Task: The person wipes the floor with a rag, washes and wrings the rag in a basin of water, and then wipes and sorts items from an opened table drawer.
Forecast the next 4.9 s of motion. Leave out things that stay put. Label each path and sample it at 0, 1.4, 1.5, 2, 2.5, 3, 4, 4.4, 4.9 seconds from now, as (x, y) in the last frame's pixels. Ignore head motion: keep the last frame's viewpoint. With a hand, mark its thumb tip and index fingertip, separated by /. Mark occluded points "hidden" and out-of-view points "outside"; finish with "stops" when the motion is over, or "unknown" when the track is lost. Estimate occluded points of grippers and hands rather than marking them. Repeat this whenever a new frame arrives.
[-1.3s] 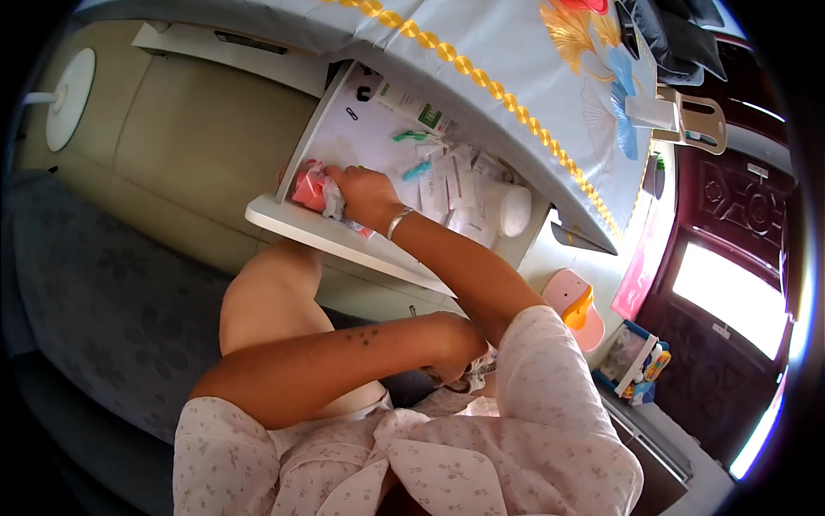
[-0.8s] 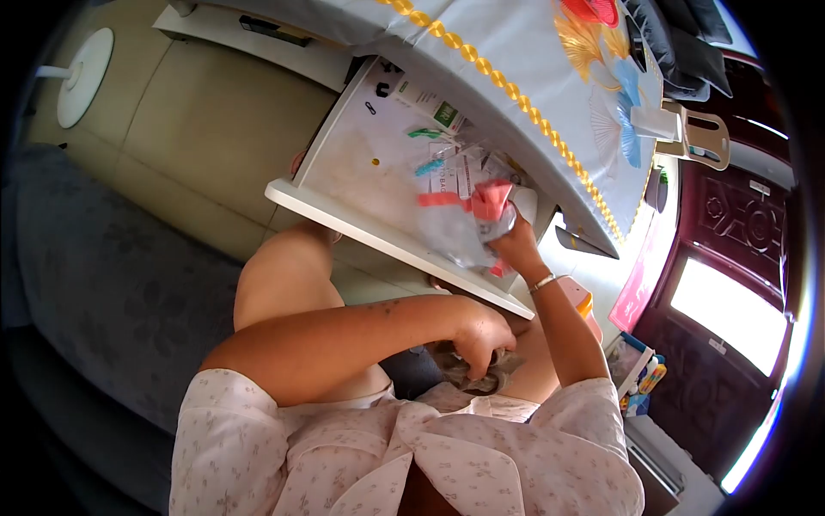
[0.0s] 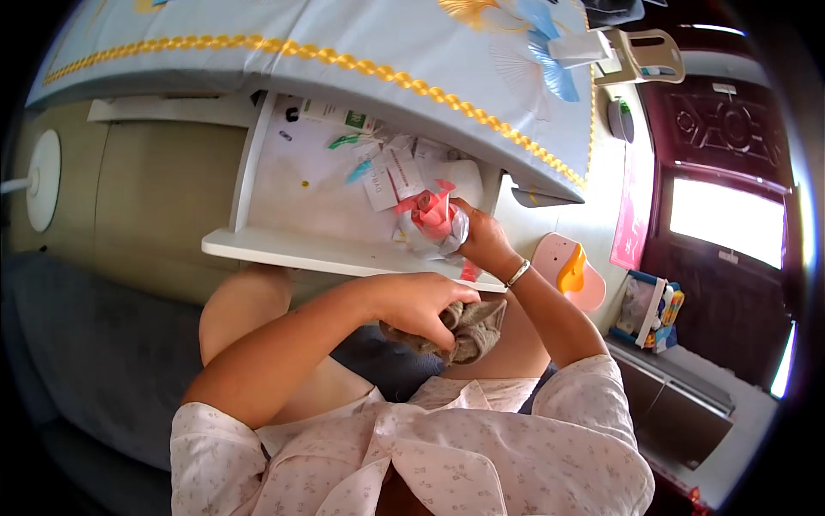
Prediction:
clear plastic bag with red trim: (434, 222) (497, 34) (499, 32) (509, 39) stops
brown rag: (458, 329) (460, 290) (460, 283) (454, 269) (452, 337) (450, 324) (430, 281) (421, 272) (425, 281)
folded white paper with red print: (392, 178) (392, 178) (392, 178) (392, 178) (389, 170) (388, 177) (517, 207) (477, 195) (471, 211)
left hand: (446, 349)/(472, 315) (462, 312)/(472, 265) (462, 304)/(469, 255) (465, 282)/(464, 244) (440, 353)/(465, 320) (436, 345)/(461, 310) (481, 250)/(462, 241) (458, 219)/(451, 217) (462, 237)/(459, 231)
right hand: (446, 237)/(446, 202) (488, 48)/(508, 11) (494, 43)/(509, 7) (532, 24)/outside (395, 193)/(409, 163) (392, 196)/(402, 181) (524, 227)/(518, 217) (517, 224)/(505, 210) (522, 211)/(507, 207)

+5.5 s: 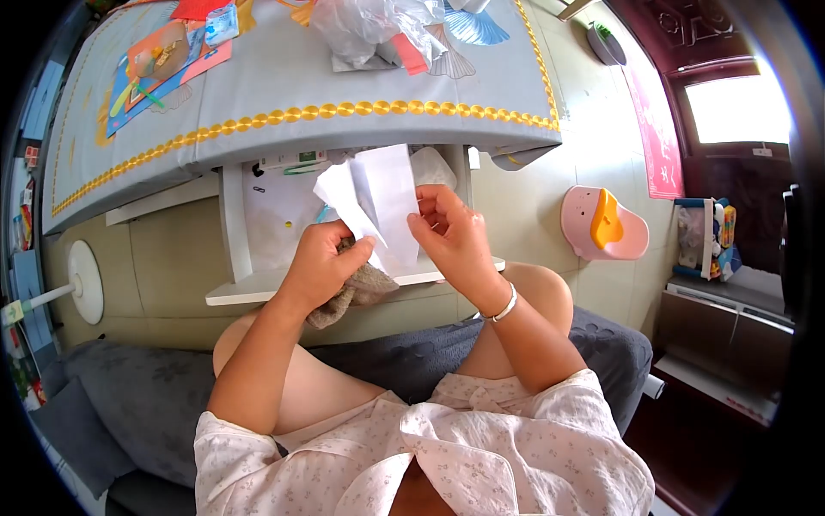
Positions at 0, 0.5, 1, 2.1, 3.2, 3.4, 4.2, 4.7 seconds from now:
brown rag: (355, 290) (370, 304) (393, 312) (377, 346) (361, 362) (367, 368) (369, 359) (361, 359)
folded white paper with red print: (374, 206) (387, 215) (394, 226) (493, 44) (483, 66) stops
clear wrapper with blue item: (322, 214) (322, 214) (322, 214) (322, 214) (326, 219) (310, 192) (317, 44) (317, 44)
small white cable: hidden hidden hidden hidden (322, 176) (322, 176) (322, 176) (354, 168)
left hand: (372, 244)/(377, 240) (386, 264)/(385, 260) (394, 286)/(396, 276) (423, 325)/(417, 313) (411, 337)/(404, 327) (418, 357)/(411, 342) (415, 336)/(408, 325) (411, 334)/(404, 326)
right hand: (407, 221)/(415, 201) (436, 215)/(439, 204) (448, 227)/(443, 221) (484, 92)/(482, 64) (329, 241)/(315, 236) (323, 220)/(288, 219) (346, 196)/(336, 183) (354, 178)/(356, 167)

